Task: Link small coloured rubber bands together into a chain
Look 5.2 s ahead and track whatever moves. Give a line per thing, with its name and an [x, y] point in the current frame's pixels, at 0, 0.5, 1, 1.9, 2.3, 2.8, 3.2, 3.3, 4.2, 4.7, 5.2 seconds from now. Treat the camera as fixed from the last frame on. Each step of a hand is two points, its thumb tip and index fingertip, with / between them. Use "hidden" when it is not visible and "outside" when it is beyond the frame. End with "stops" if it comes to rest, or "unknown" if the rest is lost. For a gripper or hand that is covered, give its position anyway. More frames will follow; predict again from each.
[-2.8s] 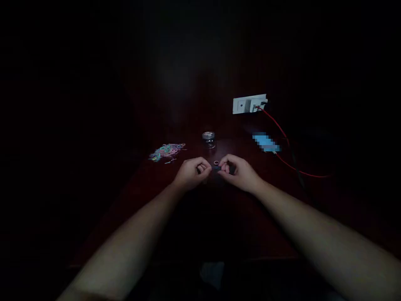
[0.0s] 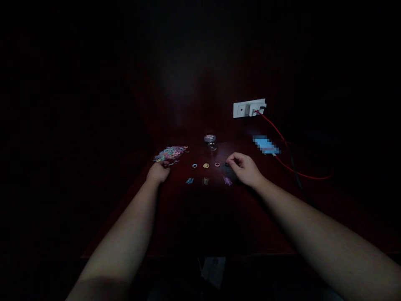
small pale link: hidden [171, 164] [212, 166] [215, 170] [201, 161] [175, 158] hidden hidden hidden hidden hidden
left hand: [170, 169]/[169, 165] [172, 166]/[170, 167] [209, 166]/[208, 164] [216, 174]/[215, 169] [198, 162]/[196, 160] [176, 160]/[176, 155] [218, 173]/[218, 172] [216, 172]/[217, 172] stops
right hand: [228, 162]/[227, 164] [226, 165]/[227, 168] [221, 169]/[220, 169] [221, 170]/[220, 172] [224, 166]/[224, 169] [222, 168]/[222, 172] [221, 168]/[220, 172] [221, 169]/[220, 172] [222, 169]/[221, 170] [221, 169]/[221, 172] [221, 170]/[222, 174]

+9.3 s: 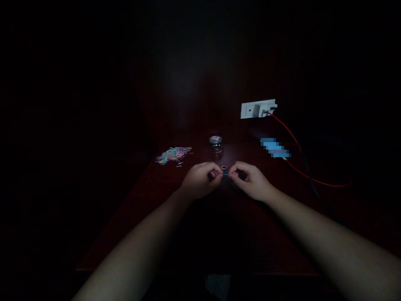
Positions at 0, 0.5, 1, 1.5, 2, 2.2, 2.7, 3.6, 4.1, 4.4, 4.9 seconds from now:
right hand: [231, 176]/[231, 178] [230, 177]/[230, 179] [230, 177]/[230, 179] [229, 181]/[228, 172] [229, 178]/[229, 178] [229, 177]/[230, 177] [229, 178]/[229, 178] [228, 178]/[229, 178] [228, 180]/[227, 173] [228, 177]/[225, 172] [230, 176]/[230, 177]

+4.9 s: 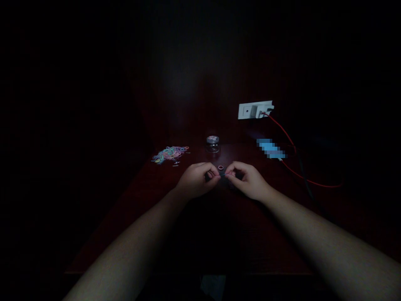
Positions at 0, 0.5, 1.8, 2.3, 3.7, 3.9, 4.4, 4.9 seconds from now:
short blue-green chain of links: [222, 176] [223, 176] [227, 174] [227, 173] [226, 172] [226, 174] [225, 172] [228, 170]
small blue link: hidden [219, 176] [191, 183] [191, 184] [191, 185] [191, 185] hidden hidden
left hand: [218, 178]/[217, 177] [217, 177]/[217, 177] [187, 183]/[187, 182] [186, 184]/[187, 185] [186, 177]/[183, 183] [192, 176]/[185, 180] [194, 183]/[190, 183] [174, 166]/[174, 170]
right hand: [227, 176]/[226, 177] [228, 176]/[227, 179] [230, 170]/[229, 171] [230, 171]/[229, 172] [229, 172]/[229, 173] [229, 171]/[228, 173] [228, 171]/[227, 173] [232, 169]/[230, 170]

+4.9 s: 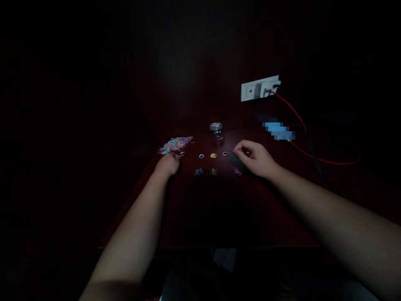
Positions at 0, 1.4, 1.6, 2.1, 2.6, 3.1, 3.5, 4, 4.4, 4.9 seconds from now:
short blue-green chain of links: [232, 155] [224, 163] [225, 165] [226, 162] [225, 163] [224, 163] [223, 166] stops
left hand: [180, 156]/[180, 160] [218, 163]/[218, 163] [220, 165]/[220, 165] [197, 158]/[204, 160] [196, 167]/[203, 173] [209, 167]/[213, 163] [219, 169]/[220, 168] stops
right hand: [236, 154]/[235, 155] [229, 163]/[226, 158] [228, 166]/[225, 162] [230, 162]/[230, 164] [229, 162]/[230, 164] [229, 164]/[229, 165] [228, 166]/[227, 169] [229, 166]/[229, 167] [226, 173]/[226, 170] [229, 167]/[228, 169]

